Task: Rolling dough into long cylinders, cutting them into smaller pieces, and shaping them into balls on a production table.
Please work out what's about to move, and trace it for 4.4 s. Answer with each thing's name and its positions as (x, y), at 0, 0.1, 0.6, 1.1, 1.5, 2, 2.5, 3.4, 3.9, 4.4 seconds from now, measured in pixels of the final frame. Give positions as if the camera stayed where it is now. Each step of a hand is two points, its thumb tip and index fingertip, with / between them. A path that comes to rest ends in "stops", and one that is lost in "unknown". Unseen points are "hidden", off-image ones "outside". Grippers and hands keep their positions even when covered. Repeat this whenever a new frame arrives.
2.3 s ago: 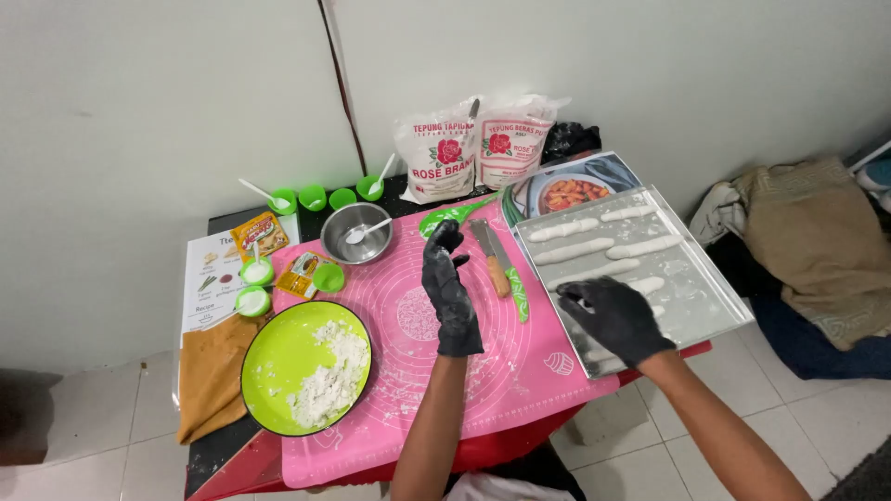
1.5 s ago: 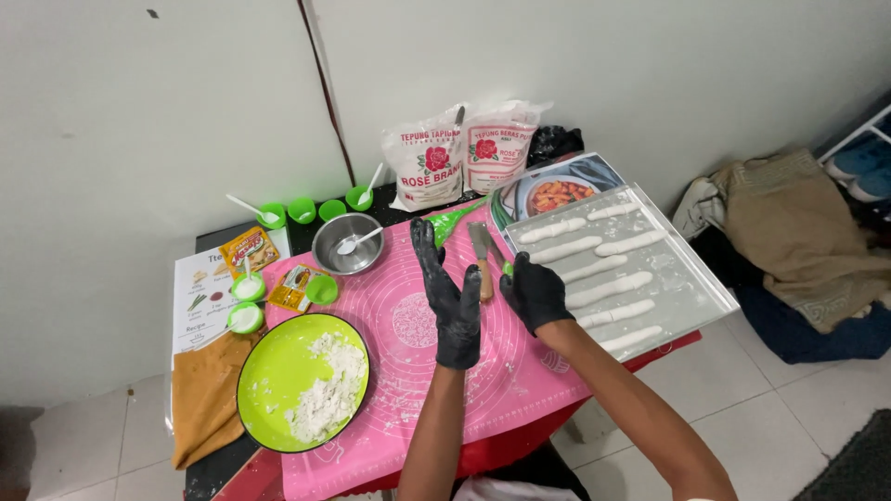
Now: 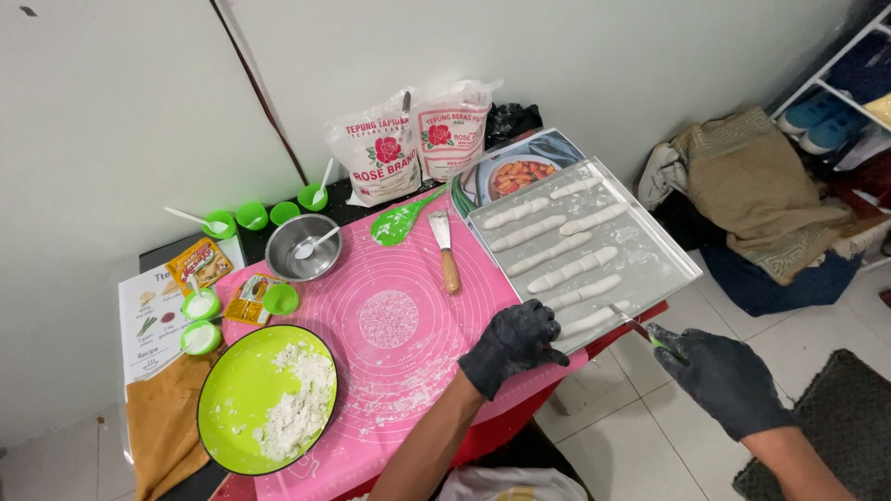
green-handled knife: (646, 334) (647, 333) (643, 330) (644, 324) (647, 325) (650, 308) (628, 334) (618, 335) (621, 335) (625, 333)
left hand: (570, 360)/(541, 343) (570, 359)/(541, 343) (569, 360)/(543, 342) (570, 359)/(543, 343) (571, 359)/(543, 344) (573, 359)/(541, 347) (580, 330)/(568, 316) (587, 326)/(573, 328) stops
right hand: (660, 356)/(669, 342) (658, 354)/(670, 344) (659, 346)/(674, 343) (659, 338)/(675, 333) (661, 336)/(686, 332) (660, 311)/(682, 313) (640, 354)/(645, 343) (635, 357)/(649, 357) (634, 352)/(651, 352) (638, 346)/(652, 339)

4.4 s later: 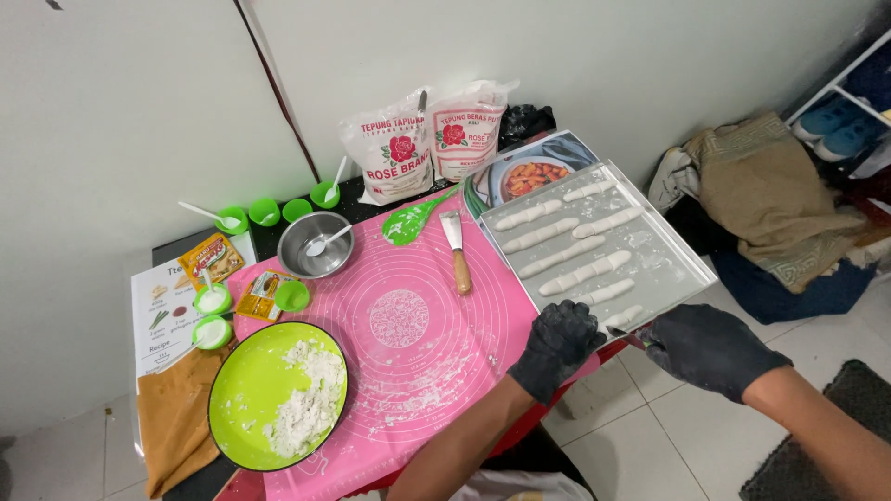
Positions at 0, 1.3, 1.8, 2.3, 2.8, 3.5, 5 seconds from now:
green-handled knife: (639, 340) (610, 349) (614, 352) (619, 356) (629, 351) (475, 247) (456, 256)
left hand: (599, 331)/(584, 334) (585, 338)/(574, 336) (582, 334)/(572, 336) (582, 334)/(569, 335) (585, 336)/(570, 336) (505, 349)/(479, 320) (223, 368)/(221, 354)
right hand: (651, 353)/(665, 346) (619, 376)/(637, 381) (627, 374)/(640, 374) (631, 371)/(640, 365) (641, 360)/(650, 357) (473, 256)/(486, 249) (332, 388)/(275, 357)

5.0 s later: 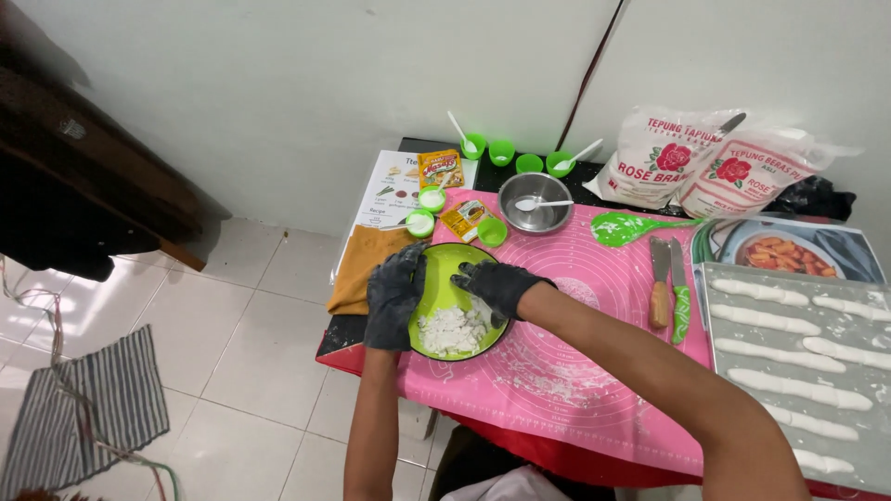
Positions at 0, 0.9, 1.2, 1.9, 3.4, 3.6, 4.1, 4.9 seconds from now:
left hand: (425, 258)/(427, 247) (431, 260)/(425, 247) (433, 261)/(424, 248) (433, 259)/(426, 249) (481, 258)/(472, 245) (448, 240)/(441, 243) (447, 255)/(442, 259) (447, 255)/(445, 257)
right hand: (480, 327)/(451, 274) (463, 289)/(472, 292) (469, 302)/(468, 292) (470, 290)/(467, 290) (467, 249)/(456, 256) (456, 255)/(452, 263) (466, 280)/(464, 272) (465, 338)/(460, 305)

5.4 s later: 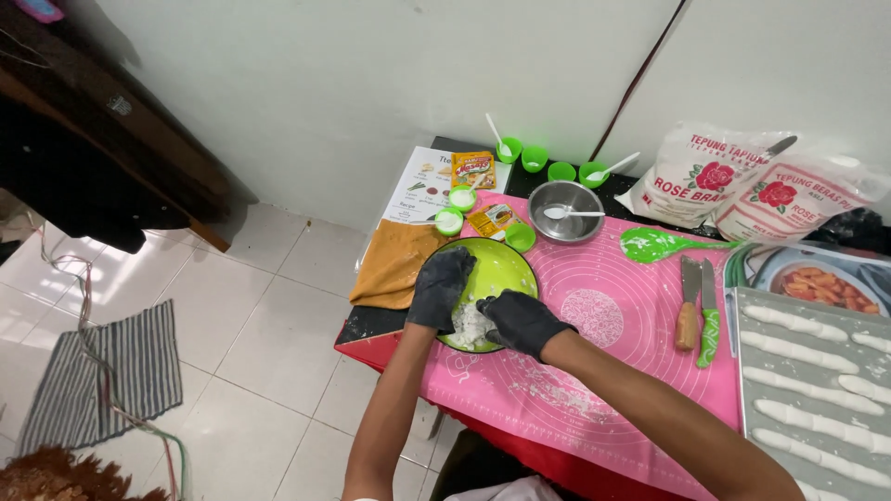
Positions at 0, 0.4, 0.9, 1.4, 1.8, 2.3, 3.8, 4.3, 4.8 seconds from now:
small lump of white dough: hidden hidden (474, 270) (469, 272) (466, 274) (463, 276) (487, 284) (478, 281) (470, 279)
left hand: (472, 260)/(468, 264) (477, 258)/(472, 265) (459, 228)/(466, 257) (475, 230)/(487, 253) (463, 231)/(482, 263) (449, 244)/(464, 259) (490, 276)/(487, 249) (473, 255)/(481, 245) (468, 253)/(461, 265)
right hand: (481, 334)/(484, 315) (487, 324)/(483, 309) (485, 281)/(490, 262) (477, 292)/(464, 281) (476, 291)/(469, 279) (486, 271)/(483, 260) (488, 226)/(474, 264) (521, 248)/(470, 272) (520, 247)/(476, 264)

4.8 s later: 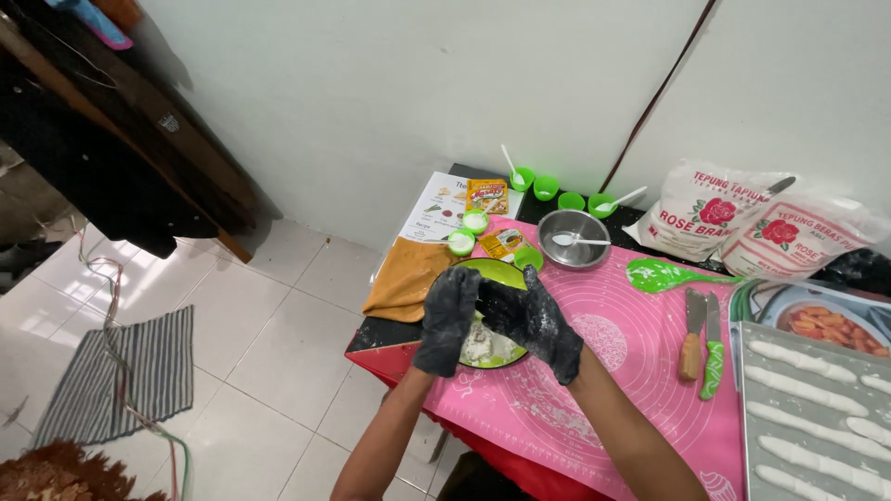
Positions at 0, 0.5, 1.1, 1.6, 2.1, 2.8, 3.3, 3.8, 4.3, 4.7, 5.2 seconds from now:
left hand: (478, 270)/(471, 282) (459, 257)/(485, 270) (418, 276)/(466, 257) (525, 290)/(518, 279) (438, 250)/(474, 277) (412, 275)/(463, 250) (514, 293)/(507, 277) (431, 257)/(475, 286) (424, 283)/(470, 264) (395, 296)/(446, 256) (513, 292)/(508, 282)
right hand: (528, 268)/(486, 282) (491, 291)/(494, 277) (497, 269)/(493, 293) (537, 265)/(513, 279) (502, 283)/(502, 262) (493, 271)/(486, 307) (530, 264)/(501, 273) (506, 290)/(503, 270) (468, 289)/(470, 279) (512, 262)/(495, 298) (525, 262)/(496, 275)

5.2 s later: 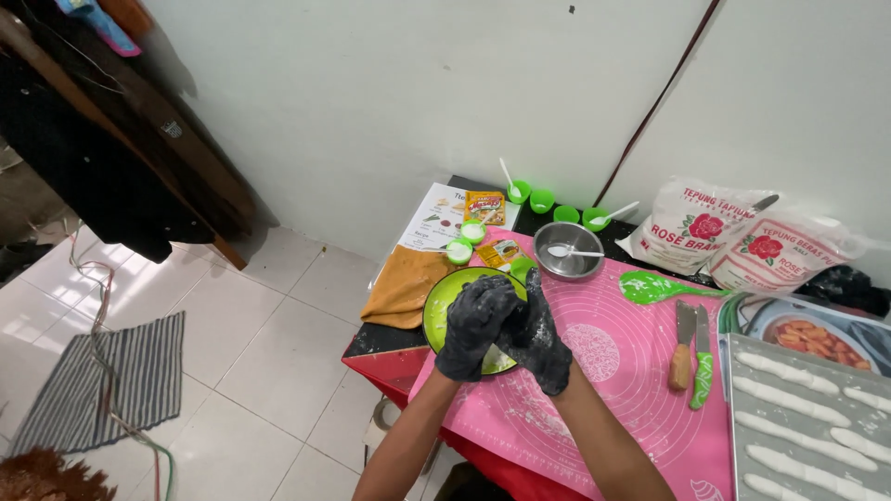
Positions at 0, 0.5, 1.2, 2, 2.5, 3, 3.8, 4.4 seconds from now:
small lump of white dough: hidden (470, 303) (477, 308) (487, 314) hidden hidden hidden hidden
left hand: (512, 297)/(507, 288) (443, 264)/(481, 277) (453, 262)/(462, 298) (452, 270)/(488, 262) (467, 294)/(460, 267) (495, 278)/(490, 299) (469, 272)/(483, 294) (469, 271)/(483, 289)
right hand: (525, 267)/(496, 280) (491, 298)/(489, 268) (493, 326)/(481, 290) (472, 320)/(479, 264) (499, 276)/(486, 305) (524, 283)/(491, 293) (467, 311)/(477, 285) (476, 313)/(478, 288)

